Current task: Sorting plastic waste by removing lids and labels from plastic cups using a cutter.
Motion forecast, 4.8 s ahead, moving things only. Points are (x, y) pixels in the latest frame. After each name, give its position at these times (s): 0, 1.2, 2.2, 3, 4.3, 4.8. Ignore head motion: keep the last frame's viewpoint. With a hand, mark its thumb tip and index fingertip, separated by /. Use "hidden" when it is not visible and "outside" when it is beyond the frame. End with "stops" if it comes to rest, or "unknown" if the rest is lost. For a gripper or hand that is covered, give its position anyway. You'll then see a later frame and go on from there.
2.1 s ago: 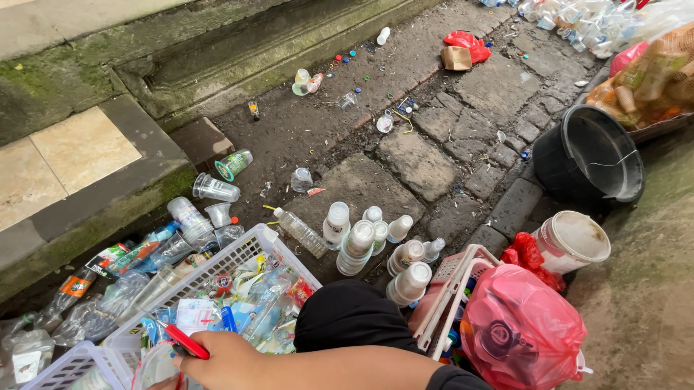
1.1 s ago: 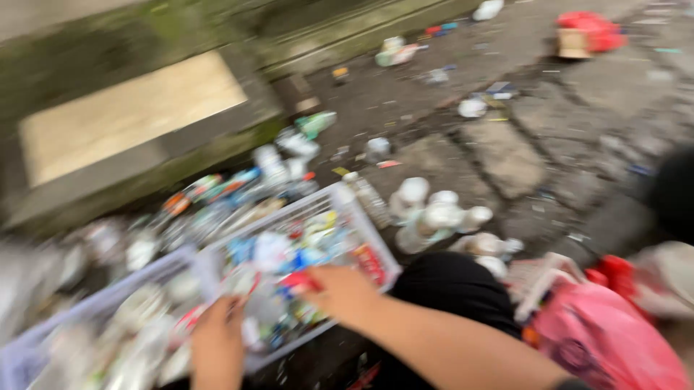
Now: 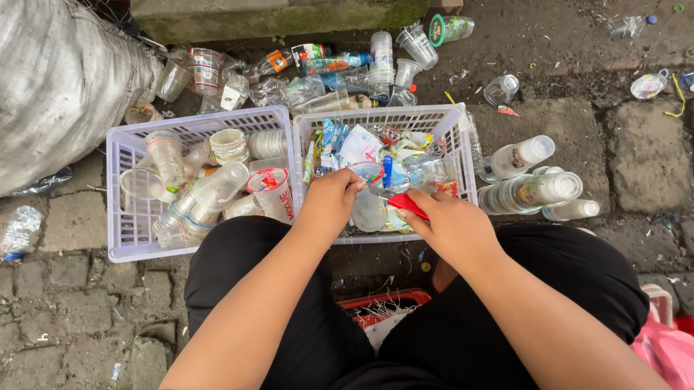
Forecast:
red utility cutter: (404, 204) (419, 192) (405, 202) (404, 195) (386, 204) (381, 201)
clear plastic cup with red rim and snowman print: (367, 198) (360, 192) (365, 193) (356, 186) (350, 175) (348, 184)
right hand: (406, 215)/(409, 196) (418, 203)/(425, 187) (407, 211)/(411, 199) (405, 198)/(412, 195) (388, 210)/(394, 210) (384, 210)/(399, 208)

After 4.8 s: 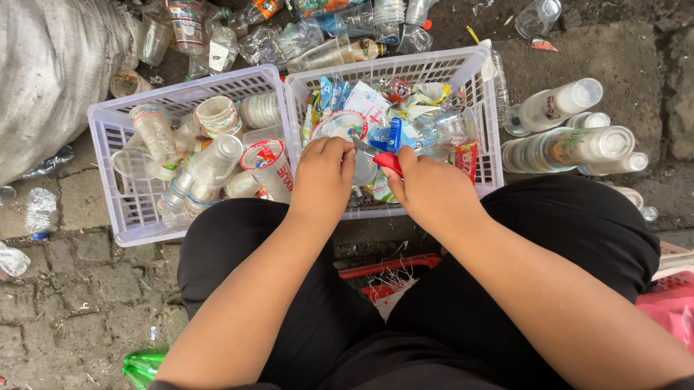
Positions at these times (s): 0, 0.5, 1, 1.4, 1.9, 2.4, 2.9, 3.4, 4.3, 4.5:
red utility cutter: (386, 161) (385, 148) (398, 141) (387, 144) (406, 112) (446, 89) (454, 79) (399, 164) (429, 120) (429, 125)
clear plastic cup with red rim and snowman print: (348, 143) (355, 165) (355, 144) (364, 168) (365, 144) (368, 136) (364, 138) (338, 112) (341, 123) (359, 137)
left hand: (349, 150)/(348, 149) (349, 153)/(347, 152) (357, 153)/(357, 150) (362, 155)/(362, 152) (370, 163)/(369, 164) (378, 165)/(366, 168) (373, 166)/(364, 165) (347, 144)/(343, 157) (353, 150)/(348, 157) (361, 151)/(357, 148)
right hand: (389, 172)/(408, 167) (404, 162)/(418, 159) (382, 158)/(385, 142) (386, 154)/(379, 137) (401, 130)/(404, 123) (434, 95)/(432, 105) (430, 106)/(431, 99) (396, 170)/(414, 168) (424, 128)/(444, 134) (421, 129)/(433, 141)

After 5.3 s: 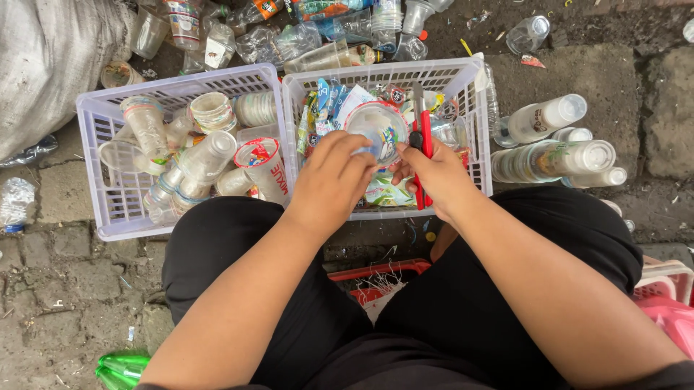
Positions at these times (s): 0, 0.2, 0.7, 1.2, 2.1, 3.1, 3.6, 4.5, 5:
red utility cutter: (424, 139) (421, 155) (400, 169) (394, 190) (398, 186) (408, 175) (429, 131) (402, 150) (408, 141)
clear plastic cup with red rim and snowman print: (375, 134) (368, 125) (356, 162) (358, 180) (357, 178) (351, 162) (360, 170) (367, 168) (370, 169)
left hand: (373, 164)/(370, 157) (387, 182)/(341, 110) (380, 201)/(358, 133) (374, 224)/(366, 169) (374, 218)/(354, 159) (366, 199)/(347, 130) (373, 206)/(352, 143) (363, 198)/(358, 143) (364, 199)/(363, 142)
right hand: (400, 145)/(401, 152) (401, 146)/(400, 153) (397, 173)/(402, 187) (390, 202)/(405, 181) (392, 197)/(406, 182) (402, 186)/(423, 164) (417, 140)/(443, 143) (391, 165)/(391, 162) (399, 155)/(400, 156)

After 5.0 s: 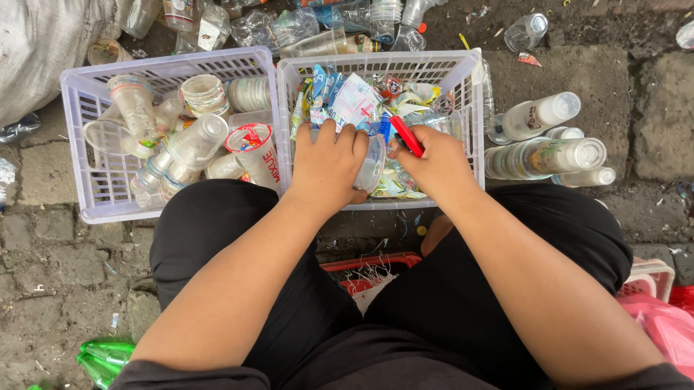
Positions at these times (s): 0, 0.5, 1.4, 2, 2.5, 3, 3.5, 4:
red utility cutter: (406, 135) (439, 107) (415, 121) (419, 130) (384, 150) (392, 149) (390, 157) (414, 140)
clear plastic cup with red rim and snowman print: (367, 163) (374, 159) (336, 128) (373, 150) (365, 166) (364, 165) (361, 174) (358, 166)
left hand: (360, 193)/(360, 135) (385, 191)/(385, 135) (322, 121)/(308, 82) (341, 115)/(354, 127) (344, 122)/(351, 132) (349, 125)/(350, 135) (338, 119)/(351, 133) (327, 115)/(340, 133)
right hand: (396, 148)/(397, 150) (427, 123)/(425, 129) (404, 133)/(413, 109) (389, 140)/(394, 122) (393, 157)/(390, 146) (390, 162)/(404, 140) (387, 170)/(402, 145) (405, 151)/(419, 131)

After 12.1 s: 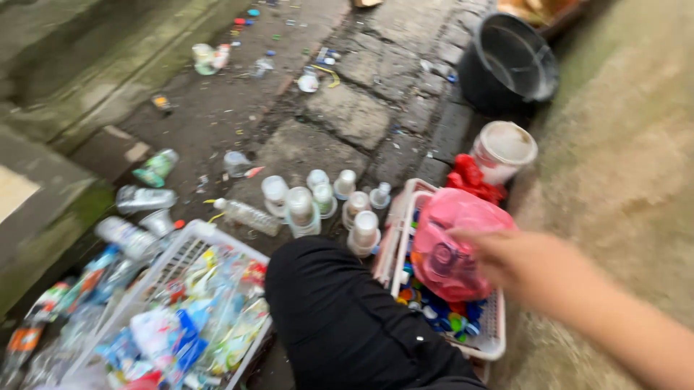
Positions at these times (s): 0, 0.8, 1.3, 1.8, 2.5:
red utility cutter: (144, 381) (144, 361) (143, 351) outside (167, 336)

